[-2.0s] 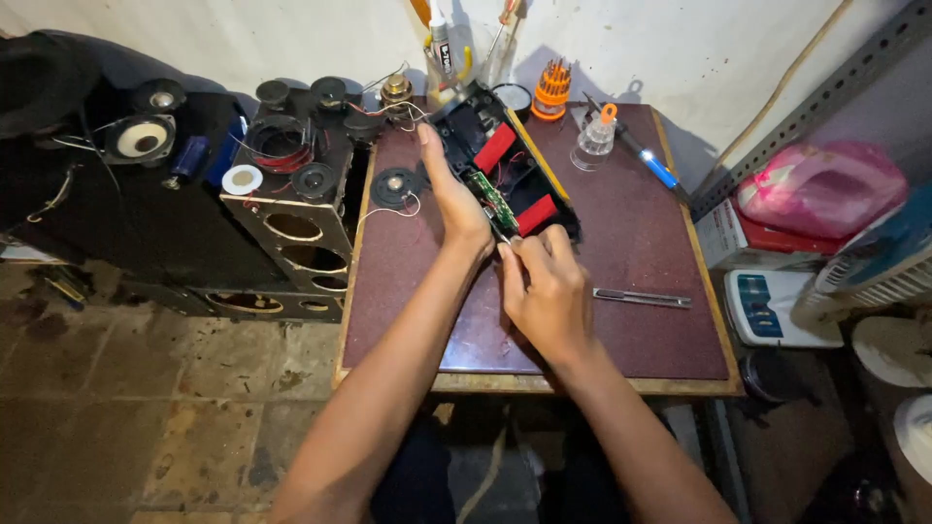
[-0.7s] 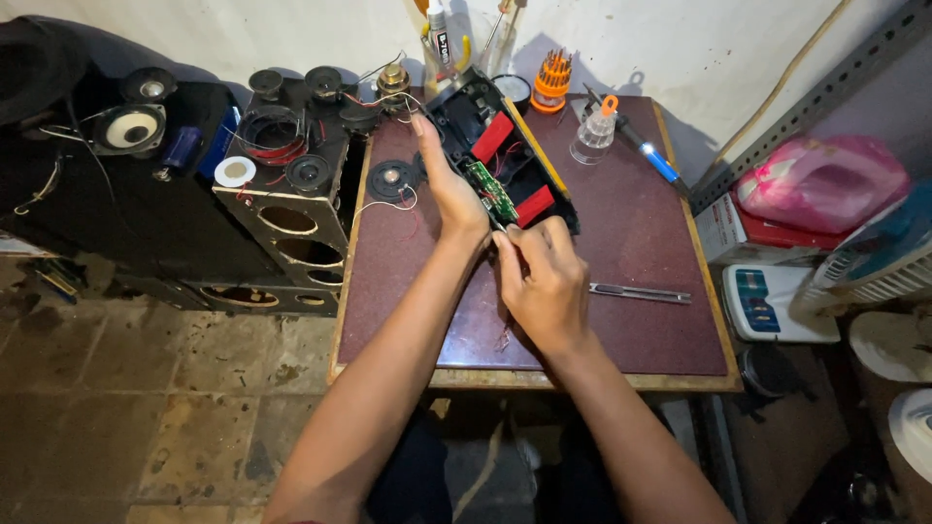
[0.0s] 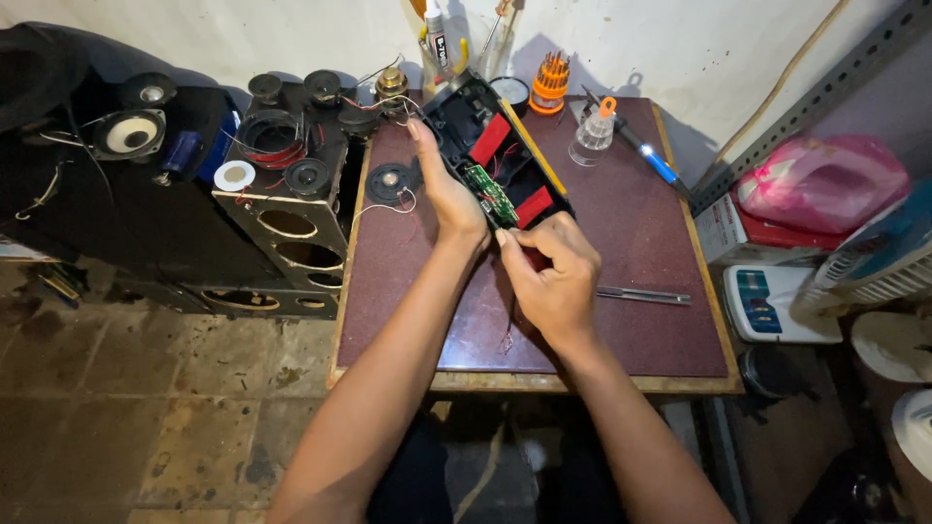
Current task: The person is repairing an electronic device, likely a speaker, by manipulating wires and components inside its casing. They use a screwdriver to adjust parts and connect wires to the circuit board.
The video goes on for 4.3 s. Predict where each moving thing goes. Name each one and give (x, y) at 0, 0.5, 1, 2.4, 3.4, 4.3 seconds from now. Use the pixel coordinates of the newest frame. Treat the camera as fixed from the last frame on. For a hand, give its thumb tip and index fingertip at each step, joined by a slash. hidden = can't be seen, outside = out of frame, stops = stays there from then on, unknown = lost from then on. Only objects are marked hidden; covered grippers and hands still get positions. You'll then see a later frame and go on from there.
small red-handled screwdriver: (521, 247) (587, 261) (564, 273) (534, 275) (544, 290) (535, 279)
left hand: (405, 127)/(431, 105) (403, 132)/(432, 114) (407, 108)/(457, 89) (415, 143)/(416, 121) (411, 134)/(416, 110) (417, 137)/(423, 114)
right hand: (503, 231)/(513, 241) (561, 239)/(554, 239) (545, 268)/(552, 255) (526, 271)/(519, 268) (531, 283)/(530, 281) (527, 268)/(522, 264)

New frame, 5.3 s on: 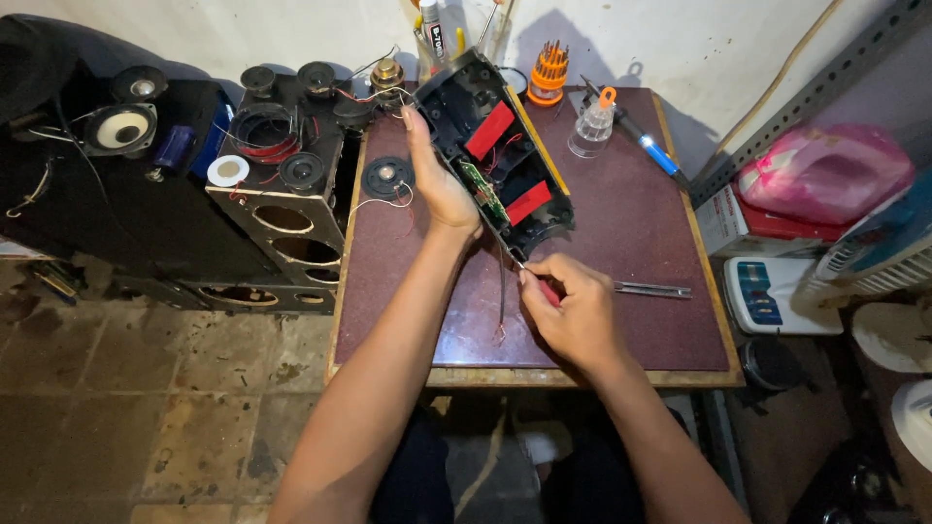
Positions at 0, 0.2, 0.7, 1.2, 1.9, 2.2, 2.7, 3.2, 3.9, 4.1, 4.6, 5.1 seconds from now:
small red-handled screwdriver: (542, 285) (539, 283) (542, 282) (538, 276) (533, 274) (537, 272) (534, 272) (529, 270) (531, 260) (526, 275) (558, 277) (542, 276)
left hand: (403, 132)/(413, 107) (402, 128)/(415, 101) (397, 128)/(412, 105) (403, 112)/(437, 75) (407, 124)/(401, 104) (401, 118)/(413, 92) (407, 123)/(399, 105) (405, 123)/(400, 103) (409, 122)/(421, 89) (403, 123)/(404, 109) (404, 108)/(452, 78) (409, 109)/(454, 79)
right hand: (526, 273)/(524, 273) (524, 273)/(522, 271) (522, 271)/(525, 272) (522, 271)/(527, 278) (515, 263)/(527, 269) (513, 260)/(540, 275) (513, 261)/(538, 275) (511, 260)/(534, 273) (503, 246)/(534, 268) (501, 262)/(527, 273) (539, 266)/(541, 257) (525, 269)/(526, 257)

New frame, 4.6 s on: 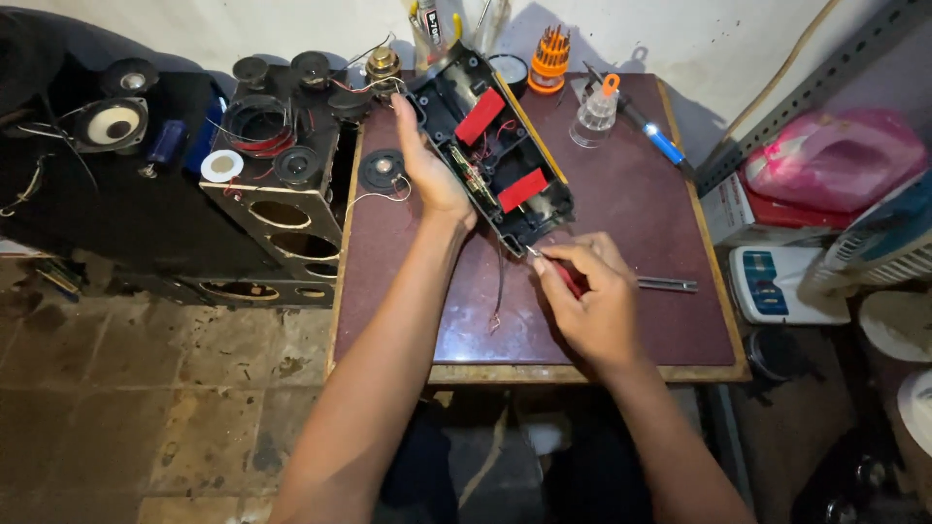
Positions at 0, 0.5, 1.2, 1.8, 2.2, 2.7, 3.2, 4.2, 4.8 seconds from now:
left hand: (397, 99)/(447, 67) (403, 101)/(450, 68) (400, 113)/(401, 93) (402, 112)/(404, 91) (399, 105)/(424, 75) (402, 114)/(405, 93) (401, 108)/(422, 75) (396, 116)/(408, 101) (393, 115)/(404, 100)

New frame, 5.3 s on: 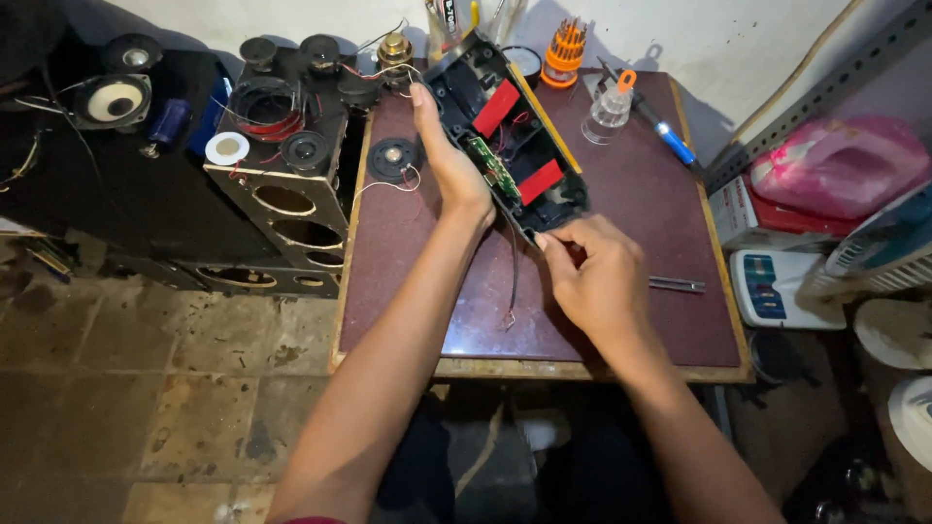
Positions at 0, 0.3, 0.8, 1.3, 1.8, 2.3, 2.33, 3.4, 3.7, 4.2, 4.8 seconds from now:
small red-handled screwdriver: (568, 250) (570, 248) (581, 242) (594, 248) (601, 250) (637, 311) (637, 311) (566, 272) (563, 270) (562, 269) (555, 263)
right hand: (545, 242)/(551, 242) (539, 234)/(554, 250) (540, 231)/(550, 250) (569, 230)/(554, 221) (587, 235)/(577, 194) (689, 249)/(670, 268) (689, 250)/(671, 269) (551, 260)/(546, 241) (548, 256)/(543, 247) (543, 258)/(542, 249) (542, 251)/(539, 247)

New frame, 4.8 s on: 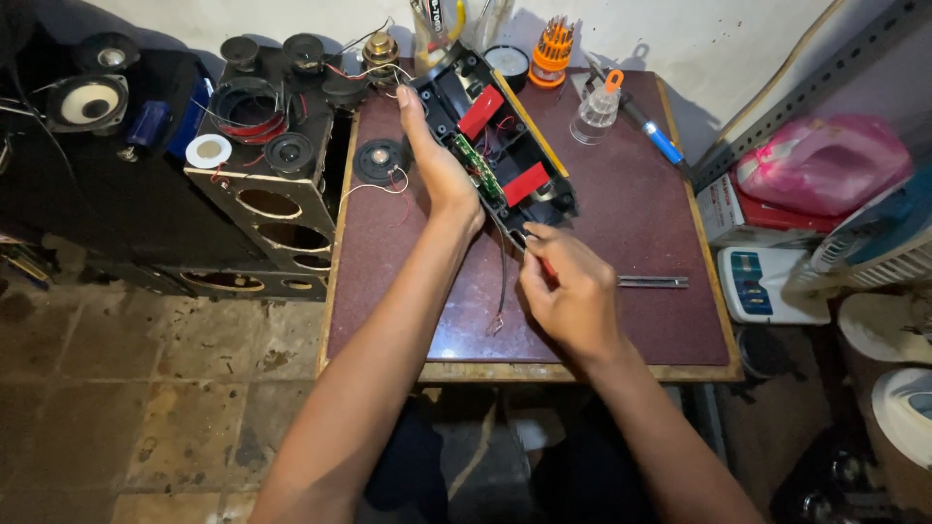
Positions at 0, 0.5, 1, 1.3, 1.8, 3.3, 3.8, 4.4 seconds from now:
small red-handled screwdriver: (545, 265) (546, 266) (547, 262) (542, 260) (542, 261) (535, 251) (570, 256) (580, 284)
left hand: (401, 102)/(404, 90) (399, 100)/(404, 86) (402, 102)/(398, 89) (404, 103)/(397, 88) (402, 102)/(400, 90) (422, 100)/(428, 87) (409, 99)/(418, 80) (416, 97)/(427, 79)
right hand: (531, 254)/(528, 250) (528, 251)/(527, 244) (529, 249)/(527, 244) (528, 247)/(527, 247) (526, 248)/(523, 244) (513, 237)/(513, 235) (546, 243)/(541, 238) (567, 253)/(551, 232)

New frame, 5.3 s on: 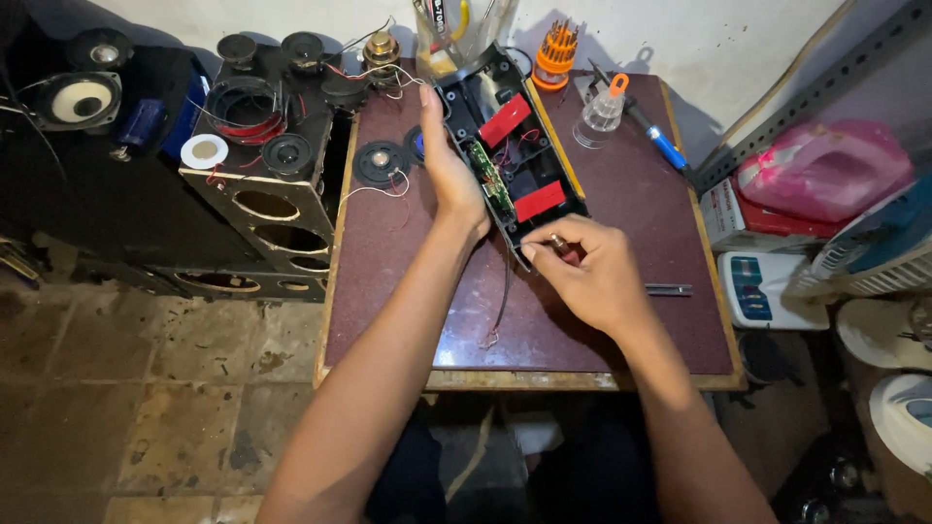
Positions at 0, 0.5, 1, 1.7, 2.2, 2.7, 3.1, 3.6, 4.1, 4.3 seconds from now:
small red-handled screwdriver: (566, 253) (548, 253) (564, 251) (562, 285) (556, 284) stops
right hand: (527, 248)/(521, 247) (532, 250)/(536, 248) (531, 250)/(530, 254) (545, 272)/(540, 249) (537, 270)/(533, 249) (539, 270)/(538, 259) (538, 270)/(537, 259) stops

